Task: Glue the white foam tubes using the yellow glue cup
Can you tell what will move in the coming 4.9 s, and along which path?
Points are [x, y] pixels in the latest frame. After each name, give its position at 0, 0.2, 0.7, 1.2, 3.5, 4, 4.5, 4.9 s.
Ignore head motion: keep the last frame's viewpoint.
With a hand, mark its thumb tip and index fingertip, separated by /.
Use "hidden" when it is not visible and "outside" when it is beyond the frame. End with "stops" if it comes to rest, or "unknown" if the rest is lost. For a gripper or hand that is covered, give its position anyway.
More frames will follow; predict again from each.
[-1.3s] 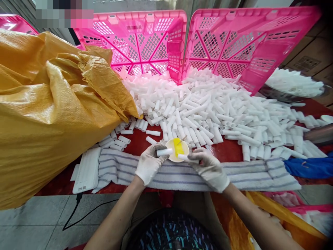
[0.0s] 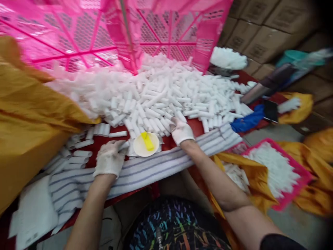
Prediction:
white foam tube: [124, 147] [122, 146] [127, 144] [125, 149] [159, 160] [173, 165] hidden hidden
white foam tube: hidden [176, 126] [151, 139] [151, 146] [163, 159] [178, 162] hidden hidden
left hand: [127, 147]/[124, 143] [126, 144]/[122, 141] [129, 145]/[125, 143] [129, 149]/[126, 144] [151, 151]/[156, 161] [166, 157]/[172, 167] [111, 134]/[115, 127] [113, 137]/[118, 133]

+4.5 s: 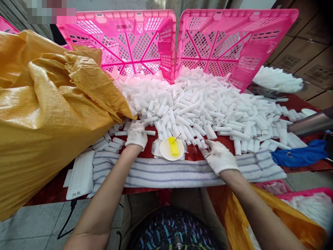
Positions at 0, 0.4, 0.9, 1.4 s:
white foam tube: hidden [199, 146] [177, 147] [178, 152]
left hand: [144, 130]/[148, 125] [145, 133]/[148, 130] [148, 140]/[146, 134] [148, 139]/[147, 139]

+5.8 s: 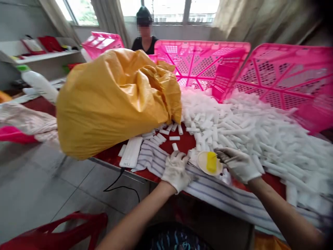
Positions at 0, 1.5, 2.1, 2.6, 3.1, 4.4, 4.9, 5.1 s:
yellow glue sponge: [212, 162] [211, 161] [217, 167] [213, 156] [214, 163] [216, 156] [216, 163] [215, 163]
thin glue stick: hidden [219, 162] [226, 167] [224, 158] [237, 167] [226, 159] [230, 168] [229, 172]
left hand: [199, 177]/[190, 158] [217, 175]/[206, 151] stops

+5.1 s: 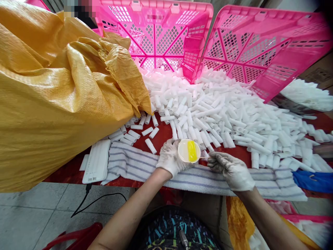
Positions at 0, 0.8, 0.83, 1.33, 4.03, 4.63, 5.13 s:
thin glue stick: [205, 158] [197, 147] [198, 147] [202, 143] [199, 142] stops
white foam tube: hidden hidden hidden hidden hidden [155, 136] [176, 148]
left hand: [196, 162]/[182, 142] [195, 161]/[184, 141] [196, 161]/[184, 141] [196, 162]/[183, 141] [157, 134]/[157, 129] [159, 137]/[156, 132] [181, 147]/[177, 143]
right hand: [216, 155]/[211, 153] [207, 146]/[204, 146] [207, 145]/[205, 145] [209, 133]/[205, 136] unknown

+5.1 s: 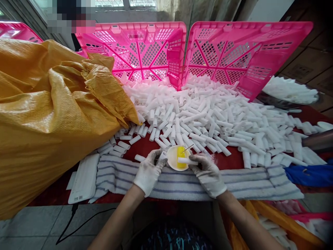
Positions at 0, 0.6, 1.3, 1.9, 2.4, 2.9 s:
white foam tube: [187, 161] [202, 163] [203, 187] hidden hidden hidden
white foam tube: [162, 157] [167, 165] [196, 186] hidden hidden hidden
white foam tube: hidden hidden hidden [223, 149] [211, 154] [186, 160]
white foam tube: hidden hidden hidden hidden [148, 148] [158, 159]
left hand: [166, 156]/[165, 152] [176, 167]/[171, 162] [195, 172]/[198, 188] [142, 144]/[141, 139] [154, 147]/[152, 144] [163, 162]/[156, 156]
right hand: [190, 165]/[191, 157] [203, 164]/[206, 161] [207, 176]/[204, 184] [220, 148]/[222, 145] [216, 156]/[211, 149] [191, 162]/[189, 155]

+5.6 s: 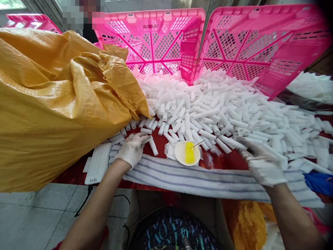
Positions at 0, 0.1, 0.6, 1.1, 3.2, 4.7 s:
white foam tube: [236, 144] [219, 155] [196, 155] [195, 161] hidden hidden
white foam tube: hidden hidden hidden hidden [152, 139] [173, 152]
white foam tube: hidden hidden hidden hidden [180, 162] [200, 161]
left hand: [144, 142]/[151, 137] [143, 142]/[152, 137] [155, 144]/[154, 138] [160, 141]/[157, 138] [157, 140]/[153, 135] [180, 155]/[175, 149]
right hand: [237, 148]/[236, 139] [227, 154]/[220, 149] [200, 159]/[198, 149] [198, 163]/[198, 159] [181, 164]/[178, 154] [202, 161]/[204, 159]

